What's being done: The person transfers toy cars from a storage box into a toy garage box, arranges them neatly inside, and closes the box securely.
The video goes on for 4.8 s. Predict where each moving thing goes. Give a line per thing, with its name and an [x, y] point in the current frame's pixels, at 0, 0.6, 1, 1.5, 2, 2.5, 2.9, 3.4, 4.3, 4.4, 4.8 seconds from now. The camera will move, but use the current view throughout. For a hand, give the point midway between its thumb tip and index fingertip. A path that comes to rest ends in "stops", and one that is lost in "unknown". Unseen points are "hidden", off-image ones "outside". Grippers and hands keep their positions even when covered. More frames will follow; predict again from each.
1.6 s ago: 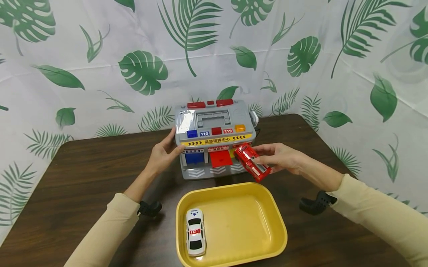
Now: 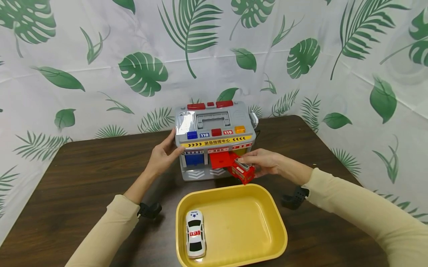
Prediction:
red toy fire truck: [240, 170] [234, 173] [230, 175] [226, 177] [223, 177] [223, 174] [223, 174] [223, 174] hidden hidden hidden
right hand: [241, 160] [235, 163] [231, 165] [228, 167] [227, 163] [227, 161] [229, 162] [231, 162] [228, 162] [227, 162] [228, 156]

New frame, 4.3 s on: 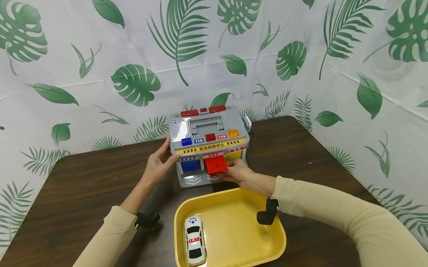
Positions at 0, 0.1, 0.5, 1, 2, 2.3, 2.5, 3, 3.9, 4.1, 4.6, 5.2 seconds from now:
right hand: [223, 165] [223, 165] [223, 160] [225, 160] [236, 158] [237, 158] [236, 157] [234, 156] stops

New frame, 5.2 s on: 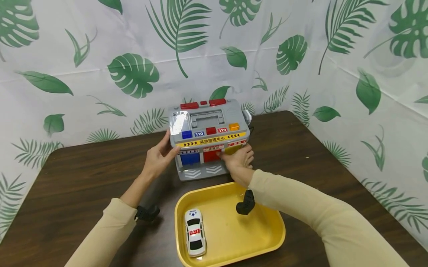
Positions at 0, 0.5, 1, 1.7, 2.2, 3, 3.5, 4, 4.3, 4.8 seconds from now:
right hand: [234, 148] [234, 148] [234, 148] [256, 137] [229, 126] [193, 138] [190, 140] stops

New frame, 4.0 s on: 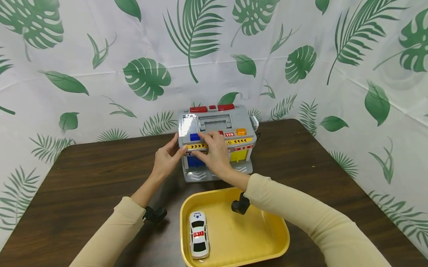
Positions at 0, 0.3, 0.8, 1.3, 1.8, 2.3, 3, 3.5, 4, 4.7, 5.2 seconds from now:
right hand: [196, 143] [196, 143] [196, 144] [197, 143] [197, 143] [197, 142] [204, 150] [212, 195] [209, 225] [203, 228] [202, 232]

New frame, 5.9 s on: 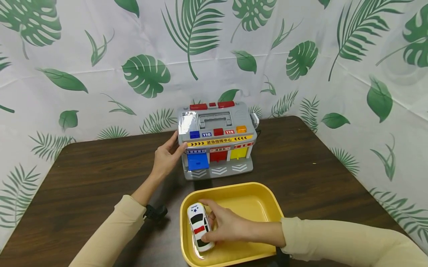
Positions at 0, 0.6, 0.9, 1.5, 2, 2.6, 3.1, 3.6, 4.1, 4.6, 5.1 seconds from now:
white toy police car: [201, 227] [218, 193] [223, 181] [218, 173] [212, 173] [204, 175] [201, 173] [199, 171] hidden hidden hidden
right hand: [202, 219] [221, 185] [228, 174] [222, 168] [215, 166] [207, 168] [206, 166] [207, 165] [207, 163] [209, 161] [208, 158]

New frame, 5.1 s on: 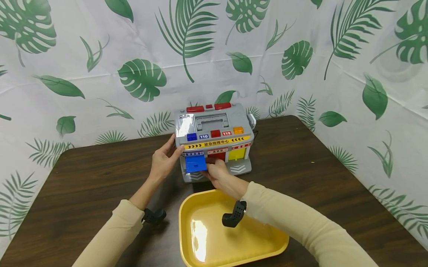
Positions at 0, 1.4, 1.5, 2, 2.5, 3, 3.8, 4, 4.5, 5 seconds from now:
right hand: [205, 160] [219, 160] [220, 160] [220, 159] [220, 158] [219, 159] [219, 157] stops

